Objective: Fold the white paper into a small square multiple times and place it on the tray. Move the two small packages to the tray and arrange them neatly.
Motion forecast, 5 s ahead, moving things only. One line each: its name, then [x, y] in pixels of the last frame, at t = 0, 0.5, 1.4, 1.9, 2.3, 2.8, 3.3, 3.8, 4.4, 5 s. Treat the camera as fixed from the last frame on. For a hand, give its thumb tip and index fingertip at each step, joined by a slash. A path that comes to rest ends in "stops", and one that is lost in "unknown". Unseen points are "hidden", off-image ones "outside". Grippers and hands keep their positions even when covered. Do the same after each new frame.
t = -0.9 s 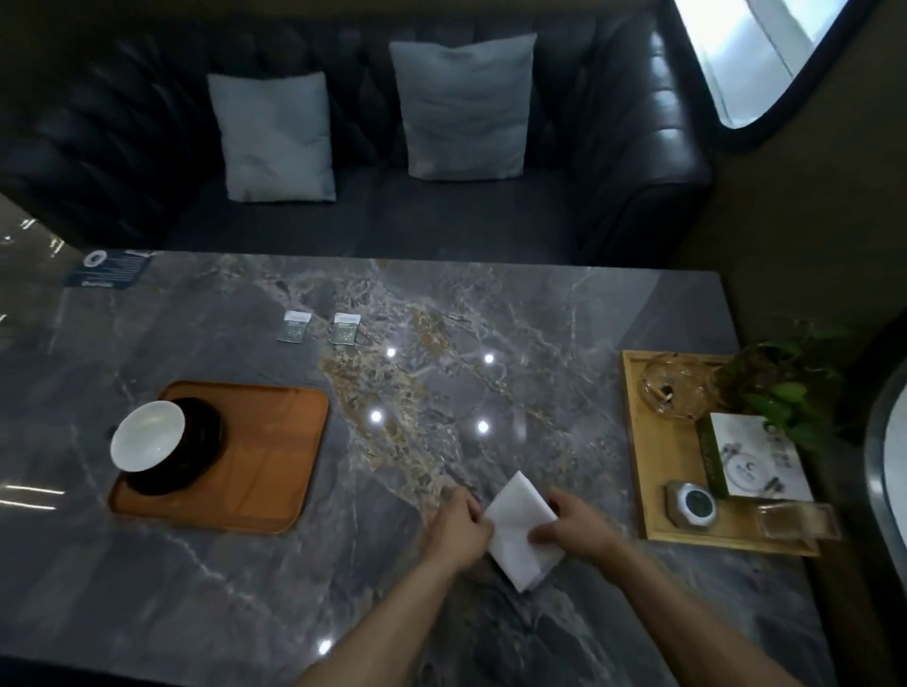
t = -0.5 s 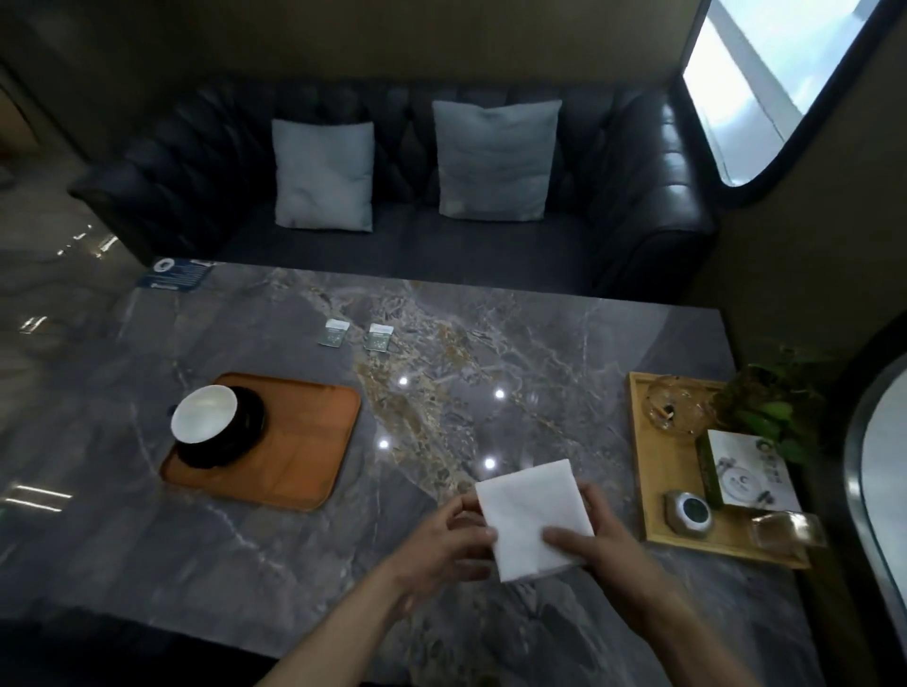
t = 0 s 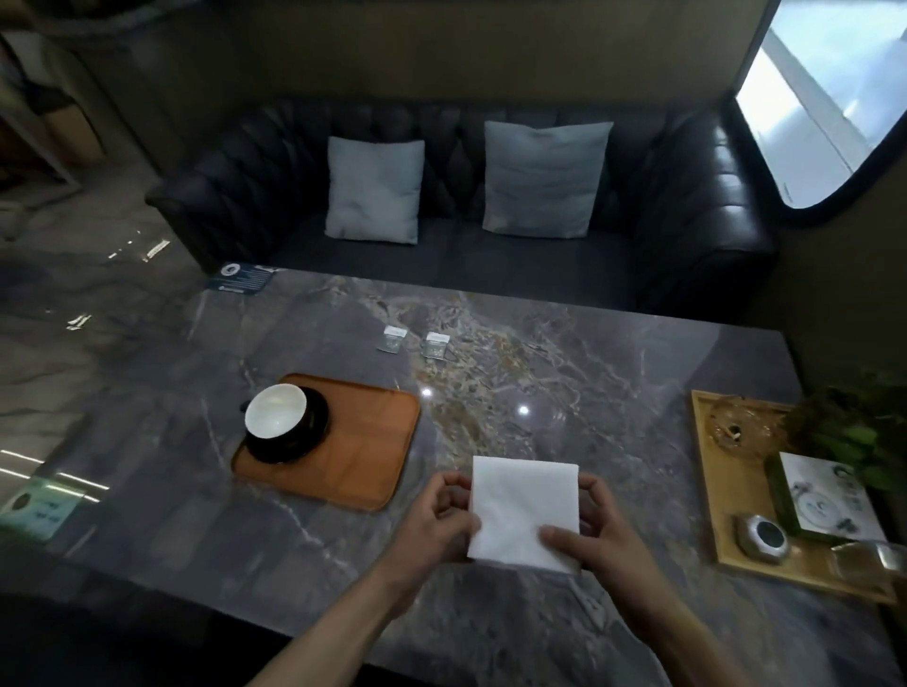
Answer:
folded white paper napkin: [524, 513] [377, 473] [363, 467] stops
left hand: [471, 525]/[472, 489] [339, 473]/[338, 454] [333, 475]/[336, 447] [347, 485]/[345, 442] [332, 482]/[338, 469] [332, 482]/[338, 470] [330, 484]/[337, 473] [329, 483]/[336, 472] [326, 482]/[336, 476] [341, 459]/[349, 452]
right hand: [533, 537]/[548, 487] [377, 489]/[401, 451] [373, 476]/[392, 450] [384, 484]/[407, 455] [374, 492]/[400, 460] [372, 495]/[390, 479] [378, 511]/[382, 493] [373, 514]/[381, 493] [370, 506]/[375, 492] [380, 463]/[387, 457]

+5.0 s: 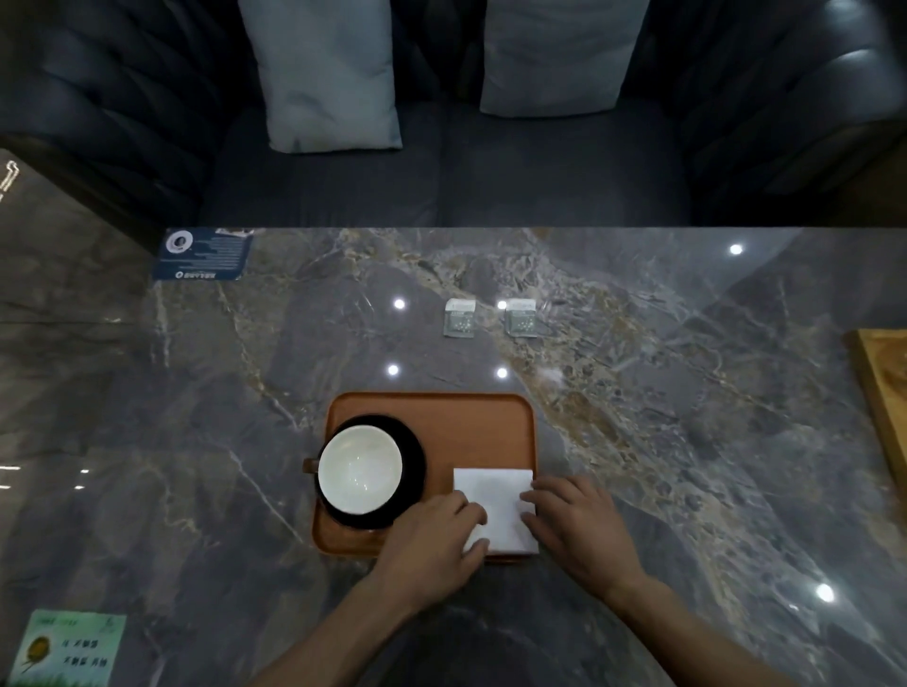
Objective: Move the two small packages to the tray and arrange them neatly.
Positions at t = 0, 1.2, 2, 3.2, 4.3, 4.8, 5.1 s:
small white-topped sachet: [459, 319] [461, 317] [457, 323] [465, 427] [470, 422] stops
small white-topped sachet: [522, 317] [520, 319] [529, 334] [508, 428] [504, 421] stops
left hand: [491, 531]/[486, 508] [461, 326]/[462, 293] [453, 325]/[454, 316] [463, 407]/[467, 408] [467, 431]/[470, 412] stops
right hand: [529, 511]/[527, 496] [521, 331]/[523, 295] [538, 337]/[538, 326] [517, 419]/[519, 412] [508, 437]/[506, 409] stops

